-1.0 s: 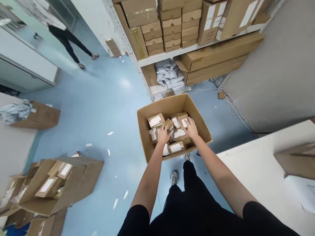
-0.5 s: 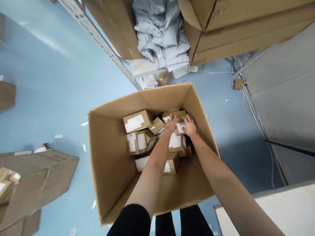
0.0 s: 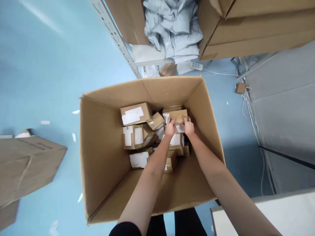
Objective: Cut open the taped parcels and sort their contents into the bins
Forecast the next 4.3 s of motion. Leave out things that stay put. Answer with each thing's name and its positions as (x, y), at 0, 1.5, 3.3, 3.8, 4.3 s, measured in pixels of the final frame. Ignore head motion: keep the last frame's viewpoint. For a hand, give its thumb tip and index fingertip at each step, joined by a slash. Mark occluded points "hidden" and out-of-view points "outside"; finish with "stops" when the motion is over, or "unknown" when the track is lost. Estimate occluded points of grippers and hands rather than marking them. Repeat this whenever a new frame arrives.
small taped cardboard parcel: (178, 120) outside outside outside outside
left hand: (175, 125)/(176, 118) outside outside outside outside
right hand: (183, 125)/(183, 116) outside outside outside outside

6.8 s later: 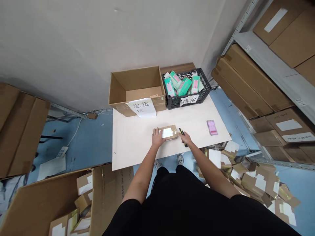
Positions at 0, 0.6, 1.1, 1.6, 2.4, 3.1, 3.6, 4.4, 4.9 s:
small taped cardboard parcel: (167, 133) (167, 134) (165, 136) (165, 134) (163, 135) (144, 136) (138, 141) (139, 140) (140, 138)
black and yellow utility knife: (183, 136) (179, 129) (181, 127) (183, 136) (172, 128) (154, 135) (137, 133) (137, 136) (158, 145)
left hand: (167, 137)/(162, 130) (165, 139)/(168, 132) (171, 142)/(166, 133) (171, 138)/(165, 132) (163, 142)/(162, 136) (143, 146)/(140, 136) (138, 147)/(132, 135) (141, 144)/(134, 135) (142, 143)/(133, 136)
right hand: (178, 133)/(181, 136) (172, 130)/(177, 129) (179, 124)/(180, 127) (178, 131)/(181, 135) (168, 124)/(170, 127) (152, 128)/(151, 131) (135, 134)/(137, 136) (138, 139)/(139, 136) (156, 147)/(158, 147)

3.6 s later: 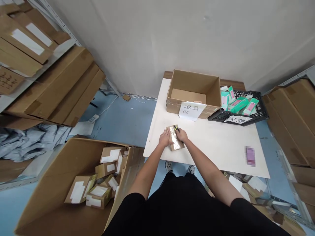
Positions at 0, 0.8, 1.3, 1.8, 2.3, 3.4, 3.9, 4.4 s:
small taped cardboard parcel: (175, 138) (176, 137) (178, 136) (198, 142) (196, 141) (198, 140) (200, 141) (201, 140)
black and yellow utility knife: (177, 130) (176, 132) (194, 150) (212, 139) (216, 150) (210, 142) (211, 143) hidden
left hand: (173, 143)/(171, 130) (178, 142)/(172, 130) (179, 141)/(171, 131) (200, 149)/(193, 141) (198, 145)/(195, 137) (198, 143)/(191, 134) (196, 142)/(202, 139) (206, 148)/(201, 137)
right hand: (175, 131)/(176, 132) (177, 137)/(177, 134) (191, 151)/(193, 151) (204, 142)/(210, 140) (215, 146)/(215, 148) (204, 142)/(209, 144) (206, 142)/(210, 142) unknown

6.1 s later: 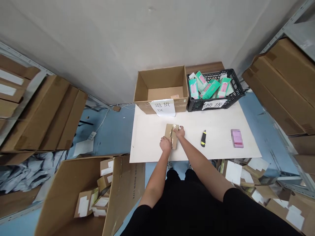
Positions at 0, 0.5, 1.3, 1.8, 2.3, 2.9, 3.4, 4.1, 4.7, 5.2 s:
small taped cardboard parcel: (171, 136) (170, 136) (174, 139) (174, 140) (172, 139) (171, 137) (171, 138) (171, 139) (168, 138) (155, 137)
green and white product box: hidden (167, 140) (167, 140) (167, 140) (167, 140) (166, 138) (168, 139) (166, 138) (161, 136) (176, 132)
left hand: (169, 137)/(165, 138) (165, 142)/(168, 138) (171, 154)/(170, 150) (170, 143)/(172, 135) (168, 132)/(171, 127) (167, 131)/(172, 125) (167, 131)/(173, 125) (166, 131)/(172, 127) (162, 131)/(166, 126) (149, 131)/(152, 126)
right hand: (174, 130)/(180, 126) (177, 135)/(179, 127) (175, 149)/(172, 136) (174, 148)/(172, 138) (171, 144)/(172, 136) (169, 134)/(171, 128) (172, 133)/(173, 128) (168, 136)/(171, 135) (167, 135)/(168, 127) (181, 131)/(180, 123)

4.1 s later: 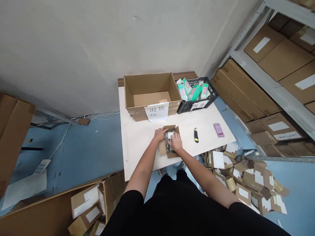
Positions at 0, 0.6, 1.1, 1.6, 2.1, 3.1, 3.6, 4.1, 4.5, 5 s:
small taped cardboard parcel: (170, 142) (167, 141) (154, 143) stops
green and white product box: (170, 140) (168, 138) (179, 132) (185, 131) (185, 131) (183, 132) (186, 133) (188, 135) stops
pale green bottle: hidden hidden hidden hidden hidden (182, 131) (199, 120) (201, 117) (203, 114) (203, 112)
left hand: (164, 134)/(168, 129) (160, 135)/(163, 129) (146, 138)/(148, 132) (178, 137)/(181, 128) (179, 125)/(173, 122) (184, 138)/(180, 127) (189, 140)/(179, 125) (209, 116)/(191, 97) (213, 110)/(187, 90) (214, 109)/(189, 89)
right hand: (168, 139)/(170, 137) (169, 137)/(168, 129) (180, 131)/(178, 124) (185, 135)/(180, 132) (186, 135)/(184, 128) (182, 136)/(182, 132) (198, 116)/(202, 111) (207, 109)/(204, 100) (205, 126)/(206, 101) (202, 125)/(206, 102)

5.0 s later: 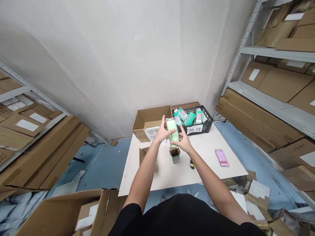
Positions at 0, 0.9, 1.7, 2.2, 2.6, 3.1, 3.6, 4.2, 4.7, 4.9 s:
pale green bottle: (173, 132) (173, 132) (174, 142) (175, 151) hidden hidden hidden hidden hidden hidden
left hand: (176, 129)/(163, 116) (177, 130)/(165, 116) (175, 138)/(173, 130) (176, 155)/(175, 145) (172, 154)/(170, 150) (174, 160)/(174, 154) (173, 157)/(174, 154) (172, 156)/(172, 152) (174, 157)/(174, 152) (174, 157)/(175, 153)
right hand: (171, 142)/(180, 125) (172, 142)/(180, 126) (180, 149)/(181, 141) (179, 152)/(180, 155) (178, 155)/(177, 154) (178, 158)/(180, 154) (176, 157)/(177, 152) (176, 154)/(174, 151) (176, 155)/(176, 154) (176, 154)/(175, 155)

